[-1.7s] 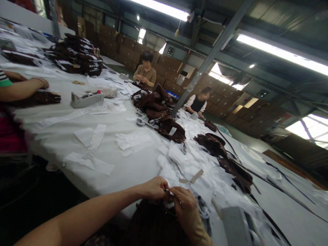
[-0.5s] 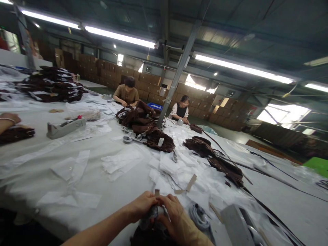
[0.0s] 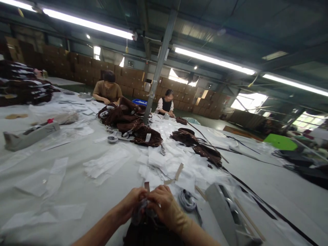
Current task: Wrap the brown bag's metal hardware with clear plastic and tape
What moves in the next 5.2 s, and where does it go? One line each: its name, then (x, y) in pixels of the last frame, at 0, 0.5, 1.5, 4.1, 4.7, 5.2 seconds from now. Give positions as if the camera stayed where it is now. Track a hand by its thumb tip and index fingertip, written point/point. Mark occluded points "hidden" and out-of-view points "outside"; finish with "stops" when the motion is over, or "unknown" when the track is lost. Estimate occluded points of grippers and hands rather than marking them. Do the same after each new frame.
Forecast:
brown fringed bag: (149, 232) (145, 223) (147, 238) (160, 237) outside outside
plastic-wrapped coiled strap: (143, 208) (145, 205) (140, 206) (142, 201) (149, 201) (149, 199)
left hand: (151, 191)/(150, 200) (150, 203)/(153, 201) (148, 196)/(147, 198) (140, 199)/(137, 195) (152, 198)/(149, 196) (150, 199)/(149, 196)
right hand: (149, 205)/(147, 200) (152, 204)/(150, 198) (149, 203)/(144, 196) outside (188, 226)/(183, 230) (149, 201)/(148, 211)

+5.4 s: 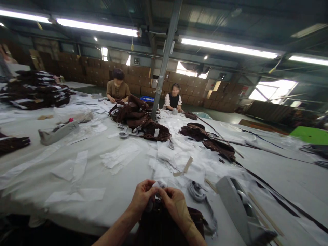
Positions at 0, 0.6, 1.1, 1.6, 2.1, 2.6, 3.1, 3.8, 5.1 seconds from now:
brown fringed bag: (167, 226) (169, 225) (169, 224) (182, 227) (182, 232) (183, 231) (160, 221) (165, 217) (165, 216)
plastic-wrapped coiled strap: (159, 187) (158, 186) (153, 184) (155, 184) (156, 182) (156, 178) (148, 166) (151, 169) (151, 169)
translucent plastic sheet: hidden hidden hidden hidden hidden hidden hidden (214, 172) (174, 204)
left hand: (160, 186)/(158, 185) (159, 183)/(157, 184) (153, 181)/(151, 181) (155, 187)/(150, 184) (156, 187)/(153, 181) (157, 184)/(152, 176) (151, 165)/(147, 167) (146, 165)/(142, 162) (173, 201)/(178, 221)
right hand: (158, 186)/(159, 197) (160, 188)/(158, 194) (167, 183)/(165, 186) (158, 190)/(158, 180) (157, 192)/(165, 175) (151, 184)/(159, 163) (164, 175)/(165, 164) (214, 179)/(211, 180) (178, 204)/(174, 211)

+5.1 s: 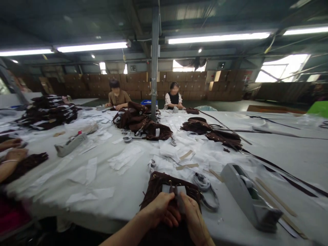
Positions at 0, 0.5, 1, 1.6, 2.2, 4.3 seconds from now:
brown fringed bag: (168, 205) (168, 202) (170, 214) (169, 209) (170, 214) (170, 215)
translucent plastic sheet: (174, 192) (177, 192) (177, 198) (176, 195) (172, 193) (168, 196)
left hand: (174, 190)/(179, 207) (170, 183)/(169, 186) (168, 183)/(167, 195) (178, 187)/(178, 195) (175, 190)/(174, 196) (173, 195)/(170, 193)

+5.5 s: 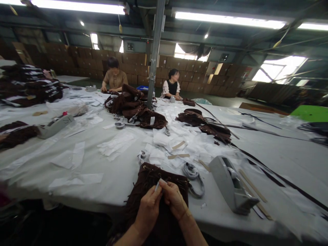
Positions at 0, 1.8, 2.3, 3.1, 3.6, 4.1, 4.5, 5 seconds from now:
translucent plastic sheet: (159, 185) (157, 197) (157, 197) (158, 196) stops
left hand: (161, 194)/(164, 185) (160, 198)/(156, 197) unknown
right hand: (161, 179)/(164, 188) (263, 207)/(262, 210) unknown

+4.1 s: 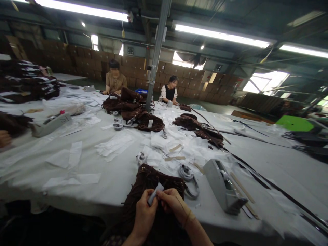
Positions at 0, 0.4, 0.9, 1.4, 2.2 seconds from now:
brown fringed bag: (156, 202) (157, 202) (155, 201) (155, 202) (160, 196)
left hand: (157, 195)/(156, 193) (156, 195)/(155, 194) (155, 191)/(156, 192) (157, 191)/(156, 191) (147, 182)/(154, 186)
right hand: (157, 189)/(160, 201) (156, 189)/(160, 202) (159, 190)/(159, 199) (162, 190)/(158, 198) (183, 170)/(185, 173)

